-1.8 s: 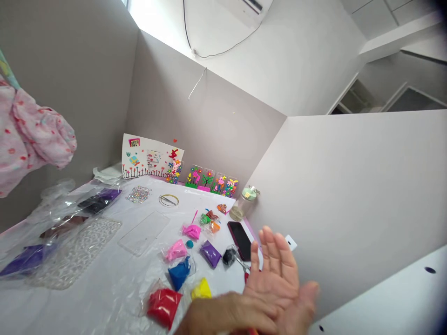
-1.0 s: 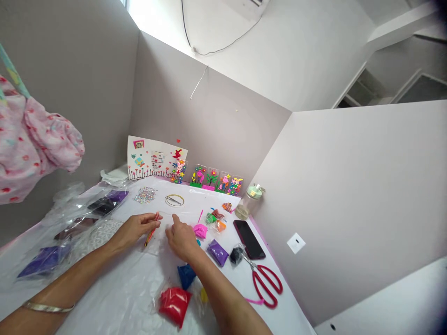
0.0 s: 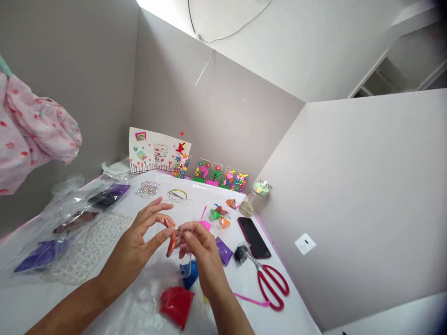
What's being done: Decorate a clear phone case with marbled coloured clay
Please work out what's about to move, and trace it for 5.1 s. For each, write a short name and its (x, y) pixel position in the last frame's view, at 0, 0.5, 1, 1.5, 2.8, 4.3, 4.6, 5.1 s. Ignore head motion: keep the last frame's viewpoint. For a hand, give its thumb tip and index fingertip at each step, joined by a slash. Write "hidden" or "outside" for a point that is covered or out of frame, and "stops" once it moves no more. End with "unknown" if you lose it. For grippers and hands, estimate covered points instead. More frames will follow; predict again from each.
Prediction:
marbled multicolour clay strip: (171, 241) (167, 245) (172, 255) (159, 224) (167, 279) (147, 230) (158, 258) (153, 251)
plain clear phone case: (180, 240) (166, 240) (174, 250) (167, 215) (171, 279) (167, 215) (164, 216) (159, 218)
left hand: (171, 227)/(171, 231) (168, 224)/(166, 211) (169, 235)/(162, 237) (151, 211)/(147, 217) (174, 244)/(175, 227) (146, 218)/(148, 230) (162, 260)/(159, 272) (147, 253)/(156, 257)
right hand: (187, 231)/(181, 231) (181, 236)/(173, 236) (185, 233)/(183, 228) (208, 231)/(198, 212) (167, 264)/(168, 249) (182, 192)/(177, 197) (128, 223)/(136, 211) (93, 227)/(118, 204)

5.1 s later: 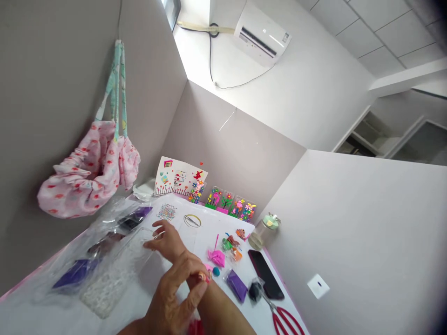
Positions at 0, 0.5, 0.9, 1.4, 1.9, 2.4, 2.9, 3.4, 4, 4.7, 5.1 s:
marbled multicolour clay strip: (206, 276) (208, 292) (204, 296) (211, 272) (208, 268) (211, 266) (212, 267) (212, 274) (211, 284) (210, 292) (211, 289)
textured clear phone case: (120, 273) (216, 282) (206, 289) (208, 281) (207, 279) (208, 277) (210, 277) (210, 278) (210, 283) (208, 292) (209, 290)
left hand: (202, 278)/(208, 283) (211, 270)/(211, 271) (213, 274)/(210, 267) (208, 275)/(204, 260) (210, 265)/(207, 256) (215, 278)/(208, 279) (214, 275)/(210, 280) (217, 283)/(207, 292) (217, 278)/(207, 288) (216, 279)/(214, 287) (217, 287)/(213, 299)
right hand: (136, 247)/(152, 226) (229, 245)/(223, 245) (221, 251)/(212, 257) (220, 253)/(217, 257) (211, 265)/(214, 267) (212, 261)/(215, 265) (211, 263)/(215, 262) (217, 255)/(217, 262) (219, 256)/(215, 260) (219, 254)/(213, 265) (218, 251)/(214, 265)

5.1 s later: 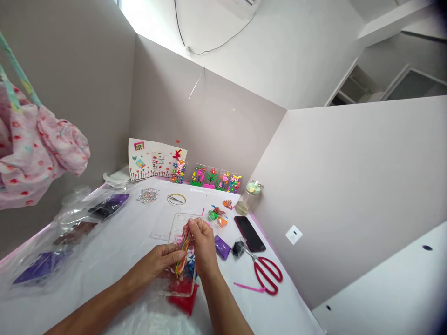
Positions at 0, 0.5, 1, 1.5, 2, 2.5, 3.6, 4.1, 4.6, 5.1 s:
marbled multicolour clay strip: (184, 253) (188, 248) (190, 248) (192, 249) (184, 261) (184, 256) (192, 250) (192, 249) (175, 254) (177, 256)
textured clear phone case: (182, 255) (186, 253) (188, 250) (190, 250) (183, 257) (184, 255) (190, 248) (190, 247) (177, 249) (178, 252)
left hand: (189, 251)/(188, 262) (192, 264)/(186, 273) (190, 269)/(189, 276) (193, 279)/(191, 283) (189, 256)/(189, 264) (191, 267)/(188, 268) (189, 278)/(196, 280) (191, 276)/(189, 289) (179, 242)/(175, 249) (182, 244)/(174, 251)
right hand: (189, 220)/(187, 233) (194, 218)/(192, 231) (197, 217)/(195, 230) (200, 215)/(196, 228) (191, 220)/(187, 233) (190, 220)/(188, 236) (203, 214)/(199, 228) (203, 214)/(200, 228) (177, 231)/(182, 236) (182, 227)/(186, 237)

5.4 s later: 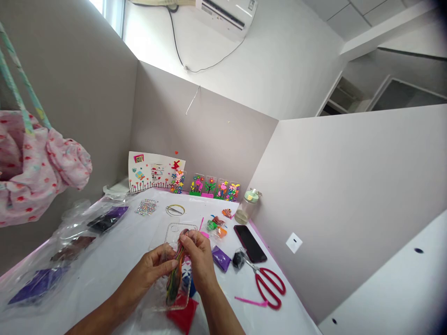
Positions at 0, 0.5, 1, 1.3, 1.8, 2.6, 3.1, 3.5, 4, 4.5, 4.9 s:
marbled multicolour clay strip: (176, 272) (180, 276) (167, 289) (167, 290) (168, 249) (171, 250) (170, 242) (169, 249) (167, 247) (166, 250) (162, 253)
textured clear phone case: (177, 267) (177, 272) (169, 288) (167, 289) (167, 249) (169, 253) (169, 242) (167, 251) (166, 250) (163, 253) (159, 256)
left hand: (179, 259)/(171, 266) (179, 259)/(179, 257) (169, 246)/(167, 247) (168, 244)/(169, 245) (153, 229)/(151, 231) (166, 249)/(167, 231) (161, 238)/(157, 220) (162, 254)/(166, 229) (165, 252)/(166, 236) (165, 248)/(168, 239) (162, 247)/(160, 253)
right hand: (182, 236)/(184, 247) (184, 235)/(186, 247) (174, 243)/(170, 259) (172, 243)/(167, 260) (179, 249)/(185, 238) (186, 236)/(190, 228) (180, 241)/(180, 237) (172, 247)/(174, 249) (171, 245)/(174, 244) (168, 246)/(169, 249) (165, 246)/(165, 250)

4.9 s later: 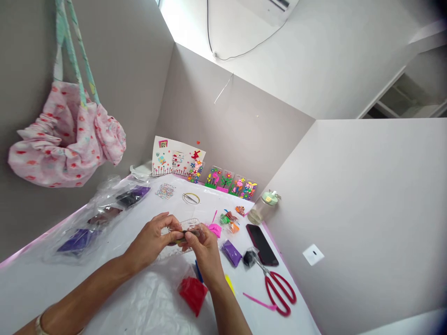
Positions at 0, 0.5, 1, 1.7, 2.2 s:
marbled multicolour clay strip: (183, 236) (182, 237) (180, 246) (180, 246) (177, 242)
textured clear phone case: (180, 239) (176, 242) (174, 249) (173, 253) (168, 256)
right hand: (187, 231)/(185, 235) (191, 228)/(184, 240) (195, 228)/(186, 244) (195, 229)/(182, 246) (194, 229)/(185, 244)

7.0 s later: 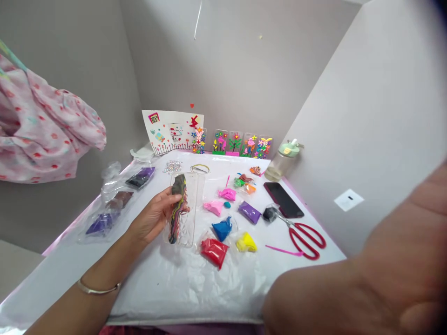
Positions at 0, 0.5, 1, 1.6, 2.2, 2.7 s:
marbled multicolour clay strip: (177, 207) (177, 208) (181, 202) (197, 193) (196, 197) (192, 213)
textured clear phone case: (184, 209) (183, 211) (185, 202) (201, 194) (199, 196) (195, 213)
left hand: (185, 198)/(185, 192) (186, 199)/(186, 194) (186, 194)/(184, 189) (198, 205)/(192, 197) (200, 209)/(195, 204) (191, 200)/(188, 197)

